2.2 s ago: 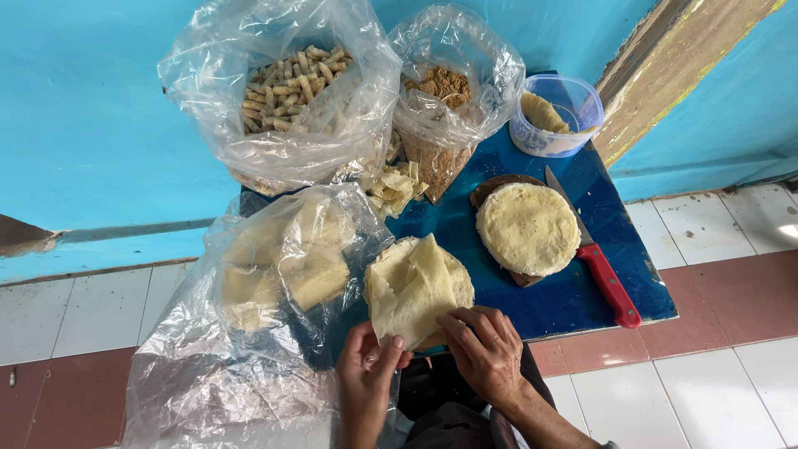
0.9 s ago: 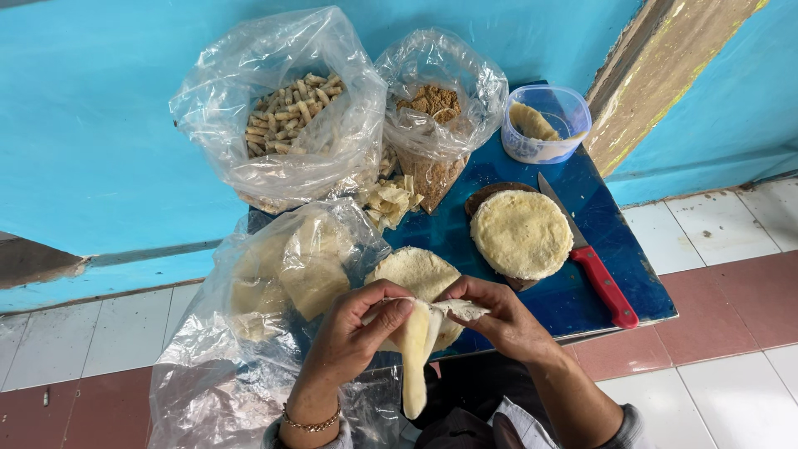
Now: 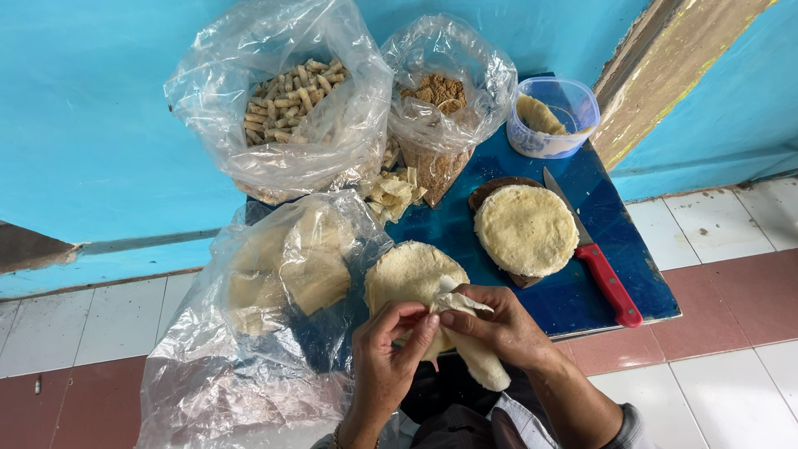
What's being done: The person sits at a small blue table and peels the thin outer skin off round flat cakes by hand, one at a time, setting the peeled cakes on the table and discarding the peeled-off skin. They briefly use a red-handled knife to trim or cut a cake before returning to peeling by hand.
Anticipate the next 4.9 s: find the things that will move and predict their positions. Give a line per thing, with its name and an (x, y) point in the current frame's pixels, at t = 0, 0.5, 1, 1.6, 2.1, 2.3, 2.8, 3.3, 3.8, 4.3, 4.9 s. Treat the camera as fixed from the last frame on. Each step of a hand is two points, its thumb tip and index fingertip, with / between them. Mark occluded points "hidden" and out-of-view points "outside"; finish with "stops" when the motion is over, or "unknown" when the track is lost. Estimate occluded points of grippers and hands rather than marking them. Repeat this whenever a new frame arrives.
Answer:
thin pale round wrapper sheet: (464, 331) (459, 319) (475, 324) (482, 320) (492, 325) (495, 324) (505, 324) (470, 312) (443, 303) (438, 296) (447, 320)
thin pale folded wrapper sheet: hidden hidden hidden (443, 302) (428, 318) (422, 320) (409, 253) (408, 266) stops
left hand: (434, 317)/(429, 312) (414, 306)/(419, 303) (430, 319)/(434, 316) (450, 342)/(440, 315) (407, 331)/(411, 327) (392, 328)/(396, 327) (447, 288)/(419, 254) (436, 308)/(440, 311) (429, 292)/(439, 292) (440, 323)/(437, 293) (405, 328)/(417, 299)
right hand: (448, 319)/(439, 313) (457, 307)/(449, 305) (467, 297)/(463, 297) (468, 304)/(461, 301) (485, 302)/(480, 299) (485, 311)/(478, 304) (504, 275)/(486, 287) (504, 267)/(485, 272) (466, 287)/(475, 275) (453, 332)/(460, 308) (495, 286)/(483, 286)

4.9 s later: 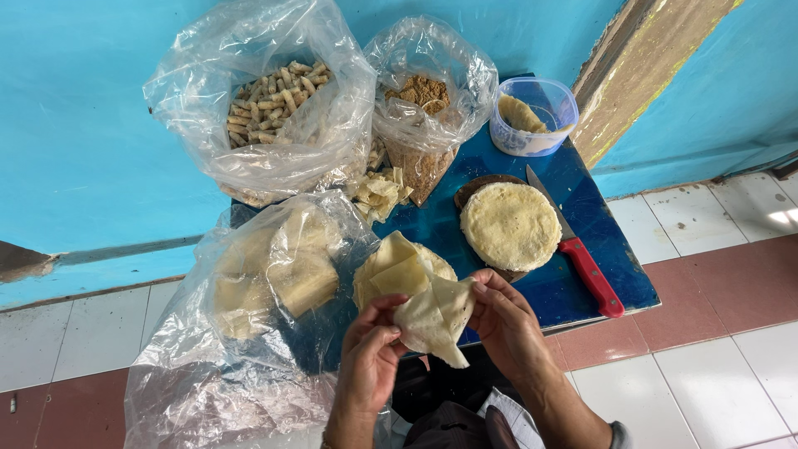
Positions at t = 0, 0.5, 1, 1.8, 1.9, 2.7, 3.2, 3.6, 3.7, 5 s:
thin pale round wrapper sheet: (436, 318) (449, 343) (468, 329) (491, 289) (493, 285) (533, 278) (537, 257) (518, 233) (518, 232) (512, 229)
thin pale round wrapper sheet: hidden hidden hidden (407, 329) (404, 324) (387, 274) stops
left hand: (395, 327)/(406, 299) (454, 333)/(454, 326) (455, 341)/(456, 333) (362, 337)/(364, 317) (357, 335)/(353, 313) (512, 263)/(514, 256) (503, 237)/(500, 229) (487, 208)/(485, 204) (488, 203)/(488, 201) (474, 218)/(470, 193)
right hand: (482, 283)/(471, 284) (480, 303)/(445, 313) (484, 290)/(484, 289) (533, 246)/(536, 244) (537, 241)/(541, 239) (539, 247)/(538, 233) (544, 244)/(544, 221) (524, 209)/(523, 196) (522, 206)/(520, 194) (503, 201)/(504, 181)

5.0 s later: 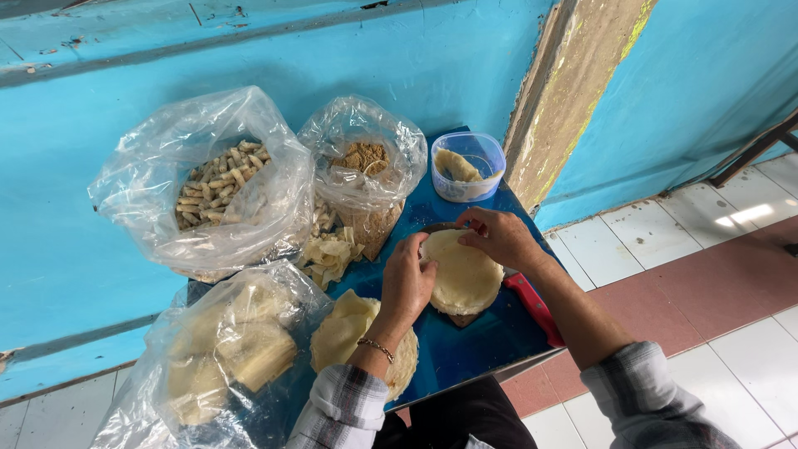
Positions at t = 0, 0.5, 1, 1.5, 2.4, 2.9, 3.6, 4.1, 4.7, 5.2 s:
thin pale round wrapper sheet: (348, 329) (348, 329) (366, 342) (420, 355) (467, 353) (471, 278) (459, 269) stops
left hand: (433, 263)/(425, 239) (420, 296)/(417, 276) (352, 362)/(344, 349) (404, 349)/(401, 315) (447, 365)/(438, 351) (441, 265)/(432, 261) (433, 261)/(423, 239) (434, 284)/(423, 257) (433, 286)/(422, 264) (434, 285)/(424, 264)
right hand: (458, 243)/(456, 224) (461, 269)/(450, 254) (388, 361)/(404, 350) (438, 304)/(431, 302) (492, 331)/(488, 326) (501, 246)/(497, 244) (478, 243)/(481, 231) (486, 277)/(484, 257) (477, 307)/(475, 297) (479, 304)/(474, 295)

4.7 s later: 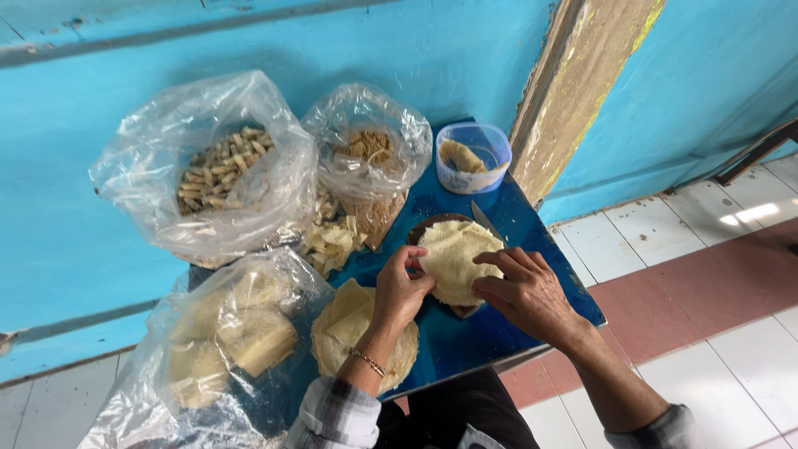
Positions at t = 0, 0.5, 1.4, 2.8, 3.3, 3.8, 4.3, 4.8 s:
thin pale folded wrapper sheet: (349, 314) (349, 314) (349, 314) (403, 342) (404, 384) (401, 374) (419, 402) (440, 373)
left hand: (434, 278)/(424, 256) (436, 277)/(426, 255) (450, 294)/(449, 267) (409, 323)/(406, 317) (432, 376)/(421, 358) (414, 360)/(409, 341) (433, 362)/(449, 323) (435, 380)/(434, 374)
right hand: (479, 299)/(476, 290) (480, 297)/(476, 288) (495, 256)/(487, 244) (430, 327)/(427, 309) (451, 380)/(458, 372) (440, 415)/(438, 360) (444, 370)/(445, 359) (456, 332)/(462, 319)

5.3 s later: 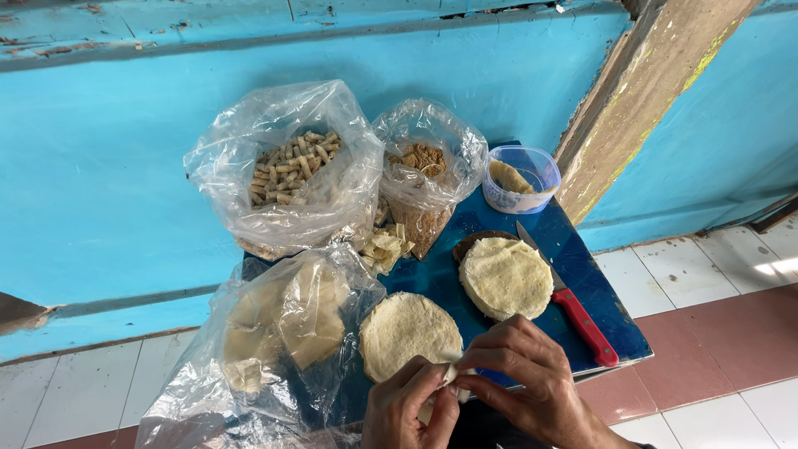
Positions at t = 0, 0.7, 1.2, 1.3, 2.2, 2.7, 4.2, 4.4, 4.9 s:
thin pale folded wrapper sheet: (446, 382) (451, 390) (452, 397) (451, 397) (445, 384) (452, 407) (441, 400) (437, 388) (449, 405)
left hand: (447, 389)/(452, 372) (440, 392)/(443, 376) (445, 399)/(444, 390) (445, 395)/(444, 385) (440, 403)/(441, 395) (438, 400)/(436, 394) (442, 398)/(443, 387) (441, 401)/(441, 390) (446, 409)/(451, 398)
right hand: (458, 391)/(463, 361) (457, 389)/(462, 367) (458, 387)/(459, 374) (457, 385)/(460, 374) (456, 401)/(462, 376) (460, 397)/(460, 376) (454, 399)/(458, 375) (459, 397)/(460, 377) (462, 416)/(461, 393)

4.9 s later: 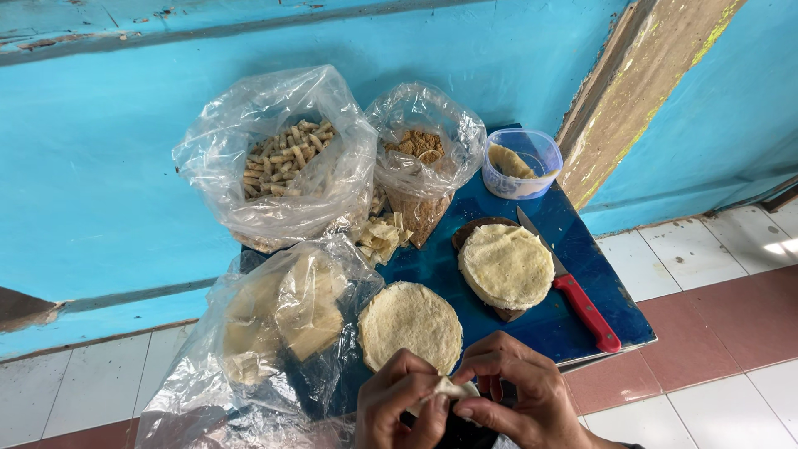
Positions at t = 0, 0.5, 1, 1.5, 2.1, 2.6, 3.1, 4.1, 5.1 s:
thin pale folded wrapper sheet: (450, 393) (458, 419) (446, 402) (457, 423) (441, 411) (432, 397) (441, 403) (444, 421) (438, 399)
left hand: (446, 397)/(451, 387) (440, 408)/(443, 408) (449, 409)/(450, 399) (441, 418)/(442, 413) (441, 406)/(440, 402) (434, 394)/(423, 388) (438, 397)/(428, 382) (437, 409)/(435, 372) (433, 393)/(430, 349)
right hand: (463, 404)/(462, 381) (467, 399)/(463, 394) (466, 412)/(471, 389) (468, 405)/(465, 399) (460, 397)/(455, 386) (457, 405)/(460, 378) (461, 395)/(460, 378) (457, 398)/(455, 392) (457, 378)/(451, 362)

